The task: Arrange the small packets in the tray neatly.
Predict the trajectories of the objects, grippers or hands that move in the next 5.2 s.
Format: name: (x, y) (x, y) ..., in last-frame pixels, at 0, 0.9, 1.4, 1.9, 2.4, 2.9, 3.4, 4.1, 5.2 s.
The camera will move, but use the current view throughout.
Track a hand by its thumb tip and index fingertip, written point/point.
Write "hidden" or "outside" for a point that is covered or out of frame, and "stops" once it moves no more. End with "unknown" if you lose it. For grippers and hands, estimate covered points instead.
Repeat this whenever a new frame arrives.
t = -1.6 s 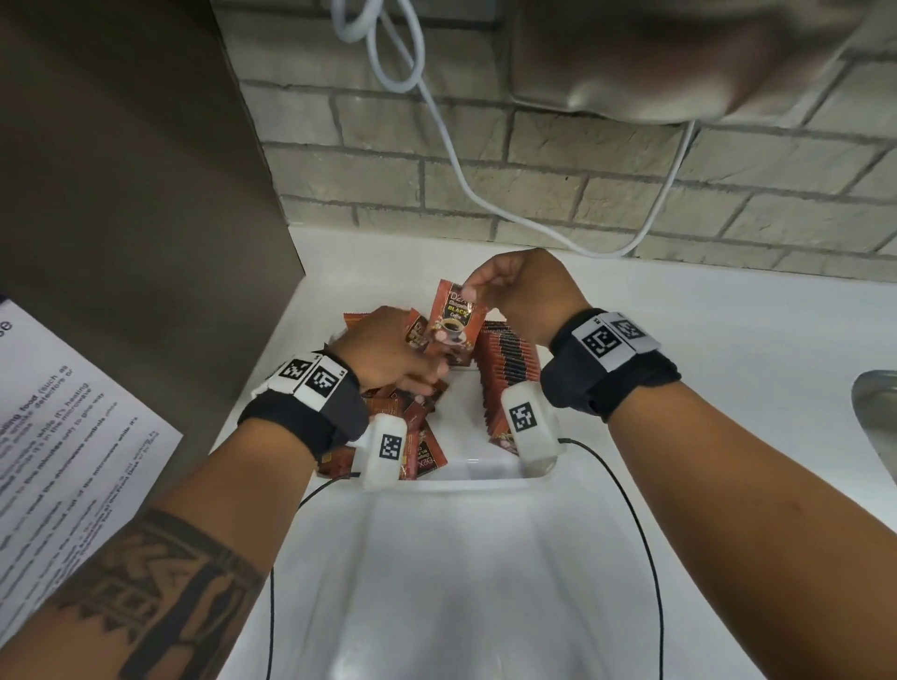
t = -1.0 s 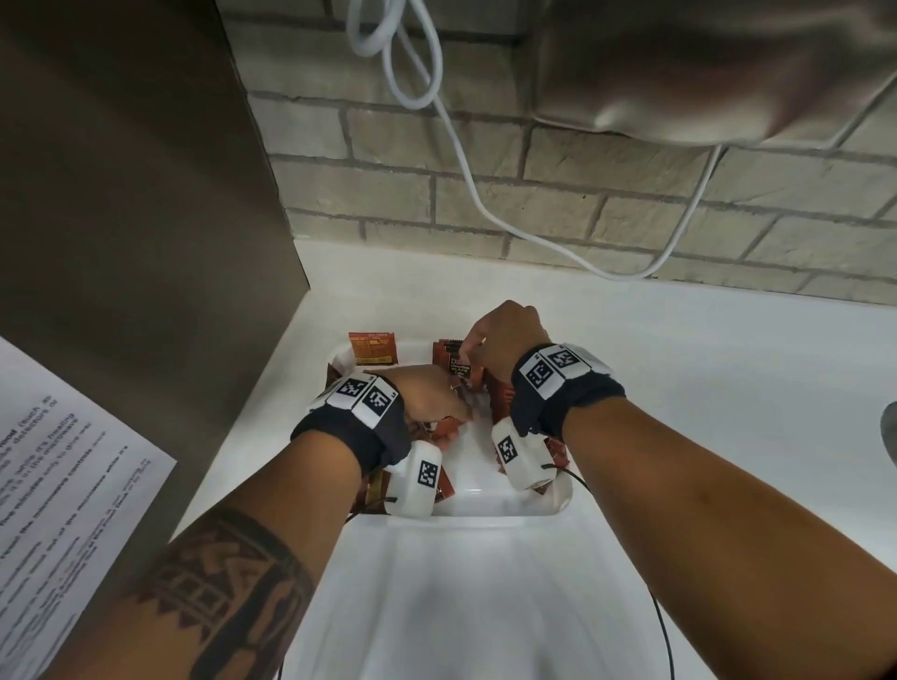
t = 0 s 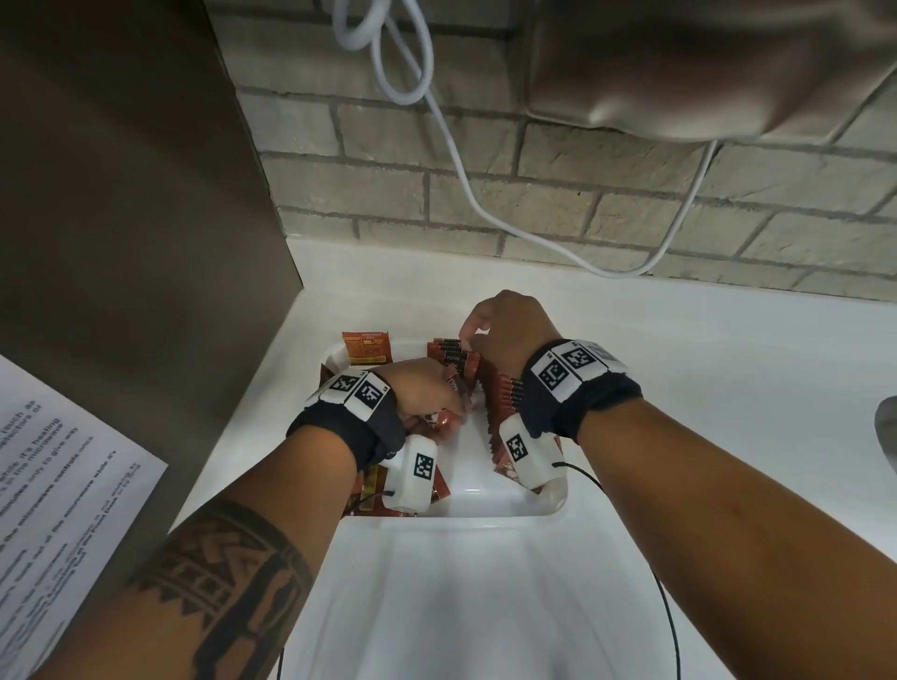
bunch of orange coffee packets: hidden hidden hidden hidden hidden (424, 424) (405, 421) stops
left hand: (469, 414)/(465, 417) (443, 395)/(406, 409) (461, 413)/(457, 402) (447, 413)/(446, 409) (455, 410)/(448, 404) (410, 400)/(406, 393) (404, 415)/(405, 376) (406, 417)/(411, 383) (375, 434)/(397, 377)
right hand: (480, 339)/(465, 351) (478, 335)/(471, 341) (475, 347)/(473, 347) (475, 356)/(472, 356) (491, 331)/(475, 339) (426, 443)/(433, 458) (407, 421)/(427, 409) (422, 419)/(424, 416) (418, 416)/(435, 421)

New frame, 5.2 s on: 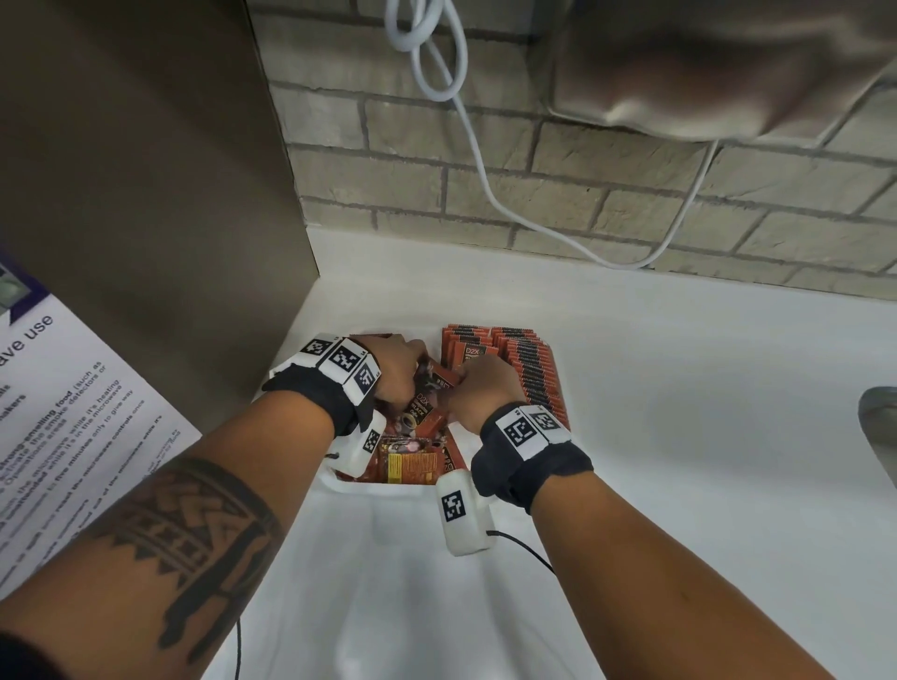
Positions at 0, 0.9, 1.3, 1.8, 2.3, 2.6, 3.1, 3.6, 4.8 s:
bunch of orange coffee packets: (428, 395) (447, 388) (463, 371) (517, 377) (501, 368) (479, 366) (464, 357) (479, 363) (481, 385)
left hand: (395, 411)/(414, 360) (384, 375)/(387, 381) (439, 307)/(429, 322) (521, 401)/(519, 320) (493, 383)/(489, 334) (479, 372)/(465, 339) (469, 349)/(452, 328) (479, 371)/(468, 328) (485, 387)/(480, 355)
right hand: (436, 396)/(451, 401) (461, 366)/(476, 371) (477, 364)/(492, 368) (520, 352)/(521, 344) (505, 349)/(519, 324) (491, 352)/(508, 343) (522, 352)/(515, 334) (502, 357)/(514, 329) (471, 439)/(465, 406)

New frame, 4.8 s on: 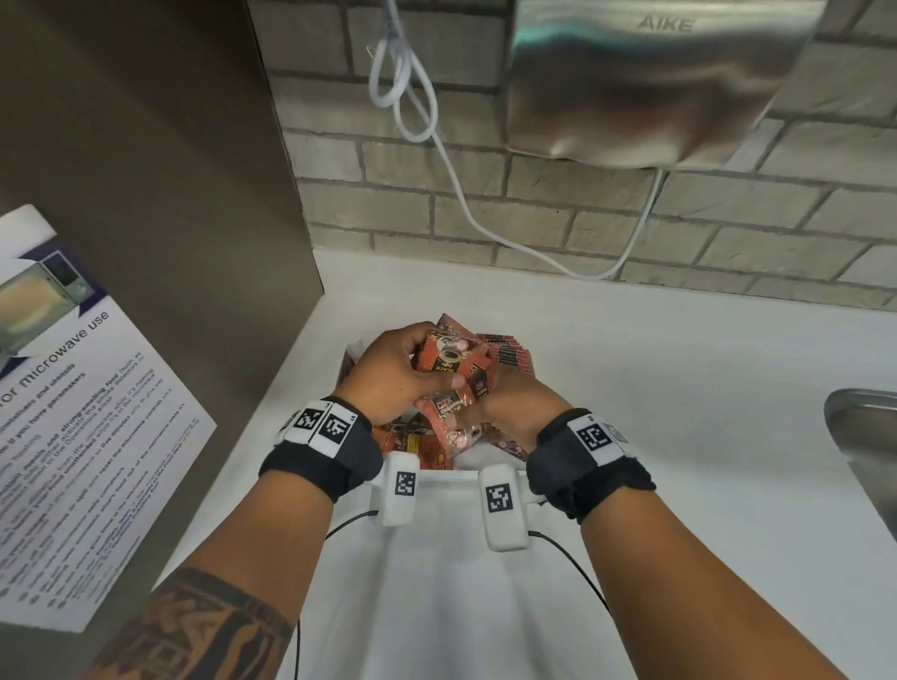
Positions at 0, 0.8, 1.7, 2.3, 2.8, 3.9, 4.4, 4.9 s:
bunch of orange coffee packets: (451, 372) (438, 342) (438, 348) (438, 347) (433, 341) (443, 338) (465, 346) (467, 347)
left hand: (459, 378)/(456, 351) (435, 349)/(426, 340) (443, 351)/(442, 338) (430, 341)/(435, 330) (430, 345)/(435, 329) (437, 344)/(418, 325) (431, 340)/(416, 337) (442, 338)/(436, 333)
right hand: (448, 423)/(443, 395) (459, 331)/(472, 331) (451, 360)/(456, 336) (469, 350)/(472, 314) (486, 337)/(483, 307) (460, 352)/(467, 331) (477, 339)/(482, 311) (442, 326)/(452, 326)

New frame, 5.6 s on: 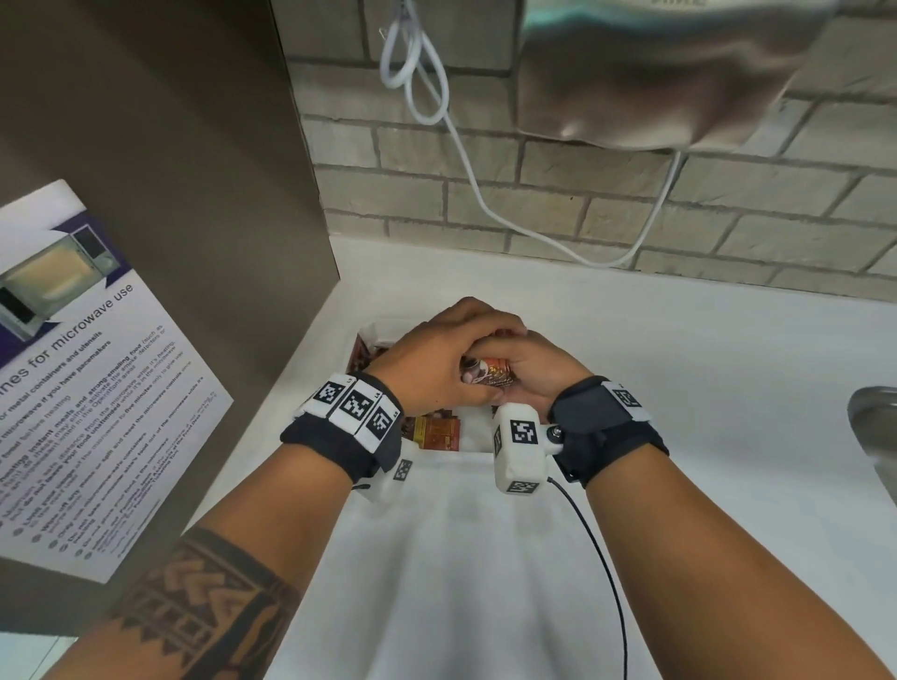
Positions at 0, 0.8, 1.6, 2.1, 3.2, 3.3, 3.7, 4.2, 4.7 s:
bunch of orange coffee packets: (486, 372) (477, 331) (450, 327) (447, 335) hidden hidden hidden (444, 376) (454, 328)
left hand: (493, 393)/(522, 326) (509, 324)/(436, 249) (477, 358)/(474, 316) (476, 369)/(472, 323) (468, 385)/(452, 387) (470, 387)/(448, 390) (472, 384)/(452, 388) (462, 381)/(454, 383) (479, 357)/(486, 338)
right hand: (463, 351)/(453, 336) (486, 331)/(487, 331) (461, 311)/(466, 306) (463, 316)/(464, 314) (477, 334)/(474, 343) (479, 334)/(475, 344) (483, 338)/(474, 338) (478, 327)/(473, 323) (469, 313)/(472, 311)

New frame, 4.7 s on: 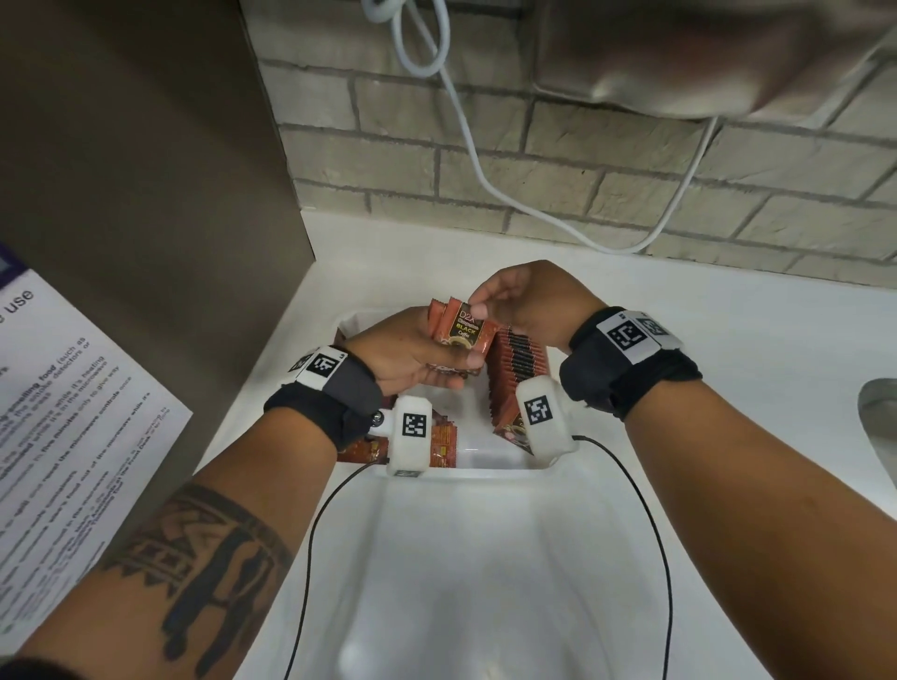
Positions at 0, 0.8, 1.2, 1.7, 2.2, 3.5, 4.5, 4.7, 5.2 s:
bunch of orange coffee packets: (451, 328) (416, 388) (425, 389) (435, 390) (442, 385) (420, 373) hidden hidden hidden
orange coffee packet: (467, 328) (465, 349) (467, 346) (471, 346) (467, 344) (467, 344) hidden hidden hidden
orange coffee packet: hidden hidden hidden hidden (461, 427) (461, 427) (454, 351) (456, 352) (464, 351)
left hand: (481, 363)/(488, 340) (469, 395)/(437, 392) (476, 391)/(440, 396) (468, 393)/(442, 392) (436, 397)/(435, 400) (421, 412)/(412, 399) (438, 393)/(419, 385) (450, 397)/(436, 389) (460, 394)/(445, 388)
right hand: (469, 311)/(472, 308) (479, 330)/(477, 339) (475, 336)/(469, 346) (481, 320)/(469, 324) (494, 337)/(484, 343) (456, 399)/(468, 399) (481, 327)/(480, 337) (477, 341)/(482, 341) (474, 328)/(480, 333)

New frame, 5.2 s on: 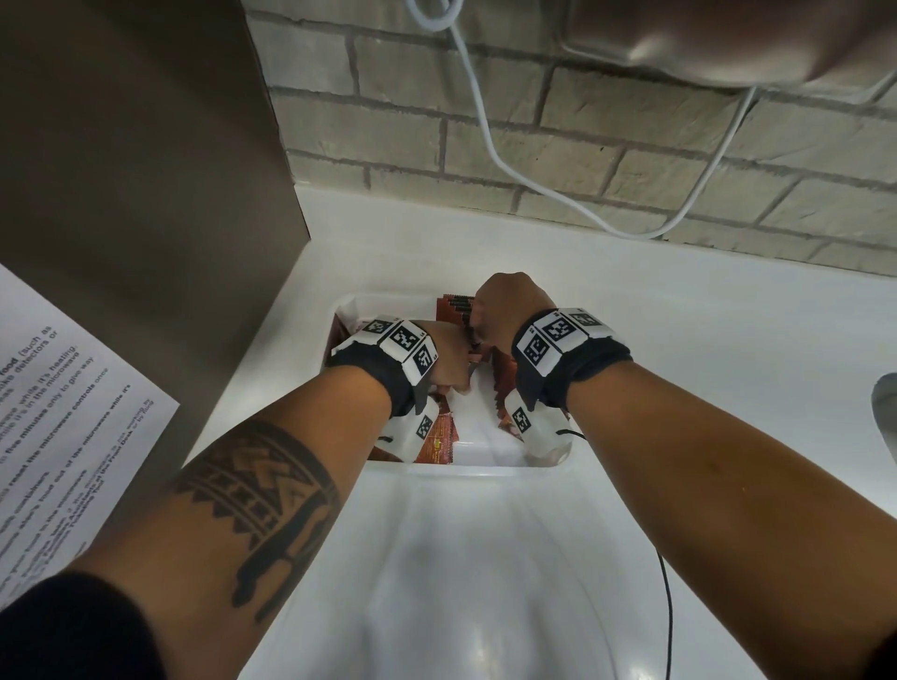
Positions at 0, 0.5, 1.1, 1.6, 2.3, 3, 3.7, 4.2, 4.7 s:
bunch of orange coffee packets: hidden hidden hidden (457, 332) (434, 346) hidden hidden (454, 347) (456, 334)
orange coffee packet: hidden hidden hidden hidden (481, 331) (473, 348) (480, 349) hidden hidden
left hand: (465, 384)/(449, 378) (468, 387)/(454, 384) (471, 386)/(452, 391) (484, 353)/(488, 350) (449, 384)/(458, 367) (467, 378)/(447, 383) (472, 379)/(451, 387) (470, 380)/(474, 379) (480, 365)/(488, 350)
right hand: (481, 316)/(487, 321) (484, 314)/(478, 323) (486, 313)/(487, 316) (484, 336)/(487, 334) (503, 302)/(500, 303) (490, 322)/(489, 331) (498, 317)/(497, 329) (476, 348)/(479, 342) (478, 316)/(480, 313)

